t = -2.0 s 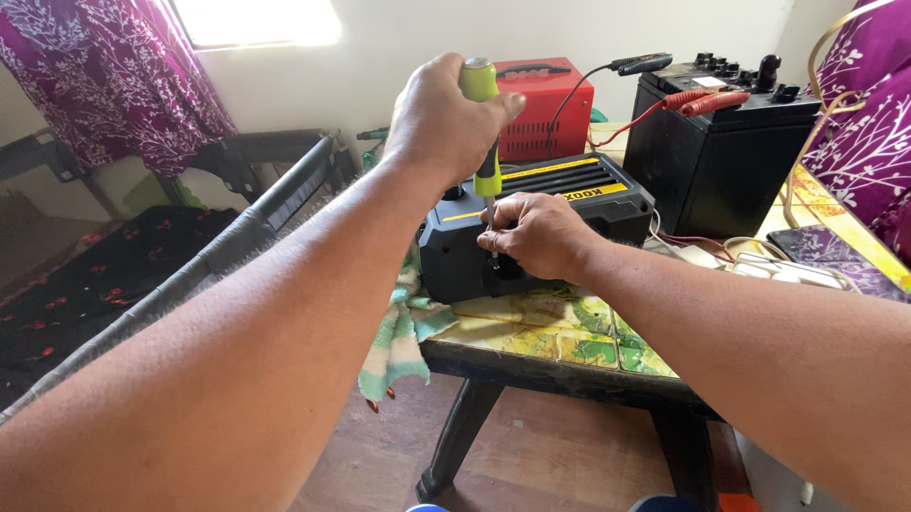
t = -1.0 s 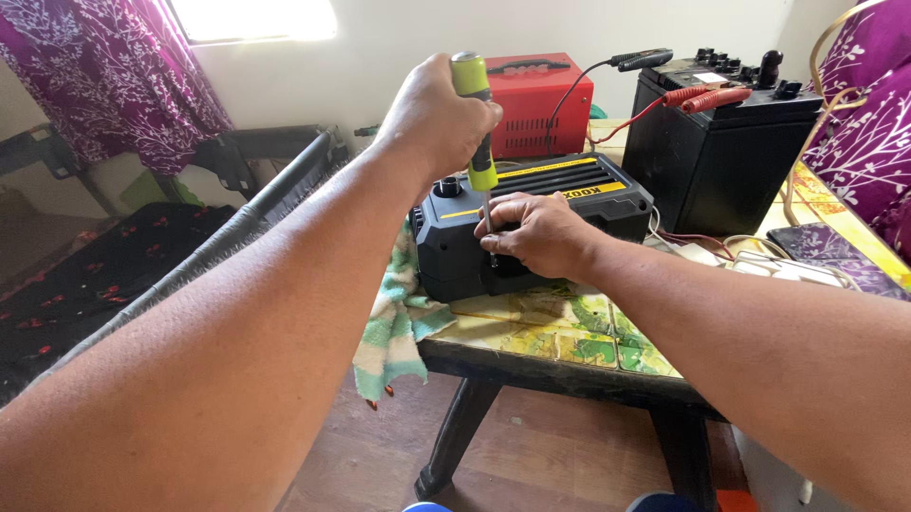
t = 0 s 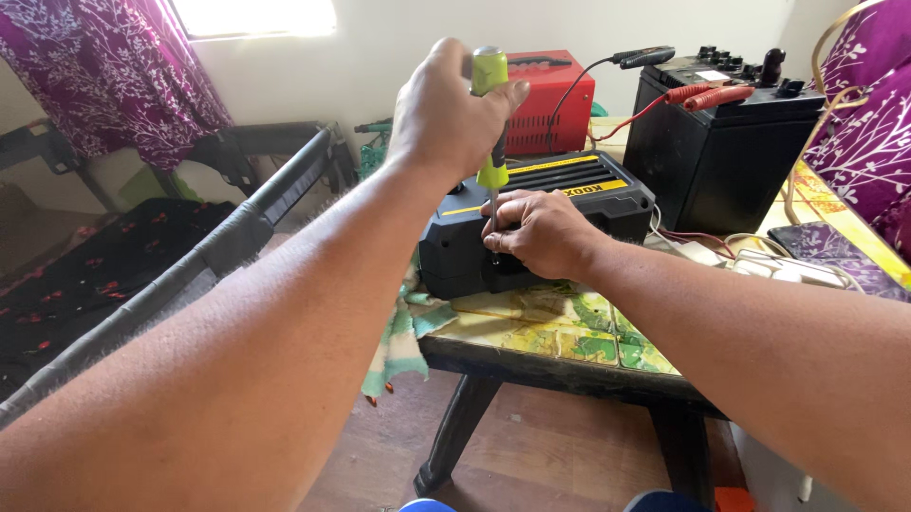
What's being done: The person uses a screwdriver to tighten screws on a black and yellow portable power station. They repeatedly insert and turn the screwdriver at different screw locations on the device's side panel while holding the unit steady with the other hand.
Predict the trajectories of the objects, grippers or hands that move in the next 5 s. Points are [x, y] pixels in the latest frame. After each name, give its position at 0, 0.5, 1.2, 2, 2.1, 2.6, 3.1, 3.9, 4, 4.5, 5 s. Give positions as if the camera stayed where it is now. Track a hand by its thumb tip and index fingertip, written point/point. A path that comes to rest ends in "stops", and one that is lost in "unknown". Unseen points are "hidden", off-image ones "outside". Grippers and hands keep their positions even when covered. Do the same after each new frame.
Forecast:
green and black screwdriver: [492, 158] [489, 161] [493, 163] [490, 164] [489, 164] [474, 163] [480, 160] [493, 163] [485, 161] [479, 165] [489, 158]
left hand: [521, 90]/[474, 75] [518, 94]/[487, 58] [527, 110]/[480, 91] [512, 142]/[486, 117] [508, 145]/[487, 126] [494, 146]/[473, 133] [499, 151]/[473, 133] [524, 129]/[486, 122] [518, 125]/[480, 119] [507, 96]/[461, 33] [527, 80]/[501, 60]
right hand: [487, 247]/[488, 240] [482, 248]/[493, 238] [479, 241]/[493, 236] [485, 247]/[490, 240] [488, 254]/[488, 227] [540, 317]/[559, 221] [552, 332]/[569, 236] stops

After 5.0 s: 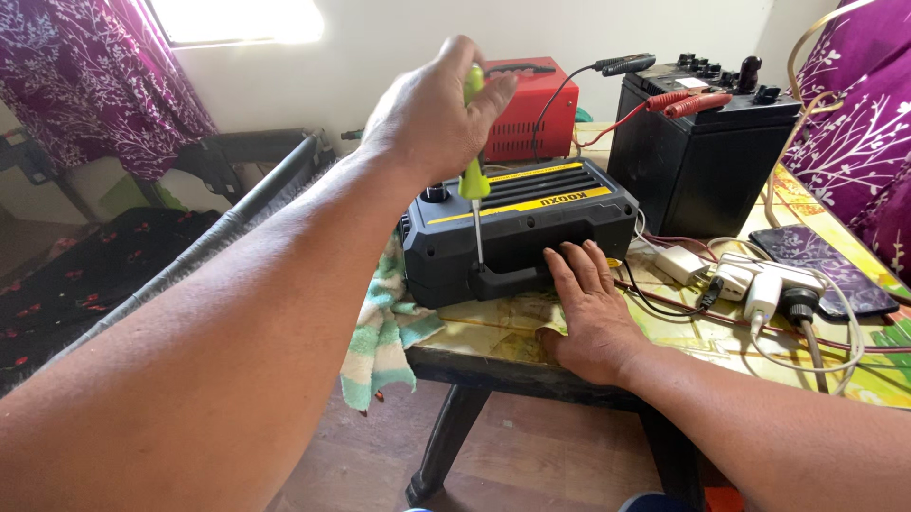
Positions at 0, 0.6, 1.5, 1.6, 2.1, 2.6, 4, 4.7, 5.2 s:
left hand: [507, 91]/[481, 71] [510, 95]/[501, 86] [491, 111]/[461, 82] [491, 117]/[475, 82] [494, 115]/[465, 71] [495, 74]/[453, 71] [481, 95]/[442, 70] [488, 92]/[474, 79] [512, 95]/[480, 63]

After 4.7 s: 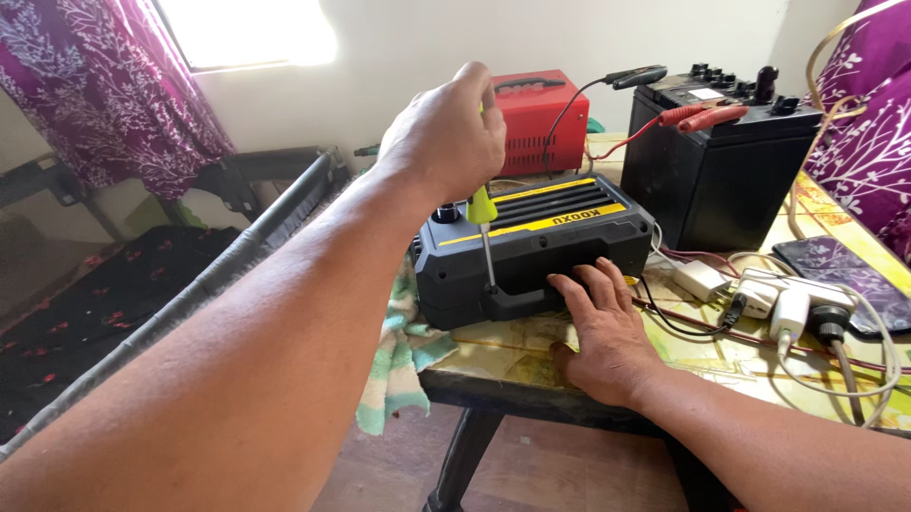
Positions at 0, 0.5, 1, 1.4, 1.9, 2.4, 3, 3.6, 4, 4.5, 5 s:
green and black screwdriver: [481, 196] [486, 194] [481, 190] [481, 192] [482, 191] [482, 185] [502, 199] [484, 194] stops
left hand: [501, 112]/[486, 99] [525, 114]/[492, 83] [514, 120]/[471, 88] [515, 114]/[468, 99] [511, 115]/[470, 82] [510, 90]/[471, 85] [534, 120]/[518, 92] [515, 125]/[476, 86] [502, 131]/[460, 94] [509, 121]/[466, 96] [501, 125]/[466, 86]

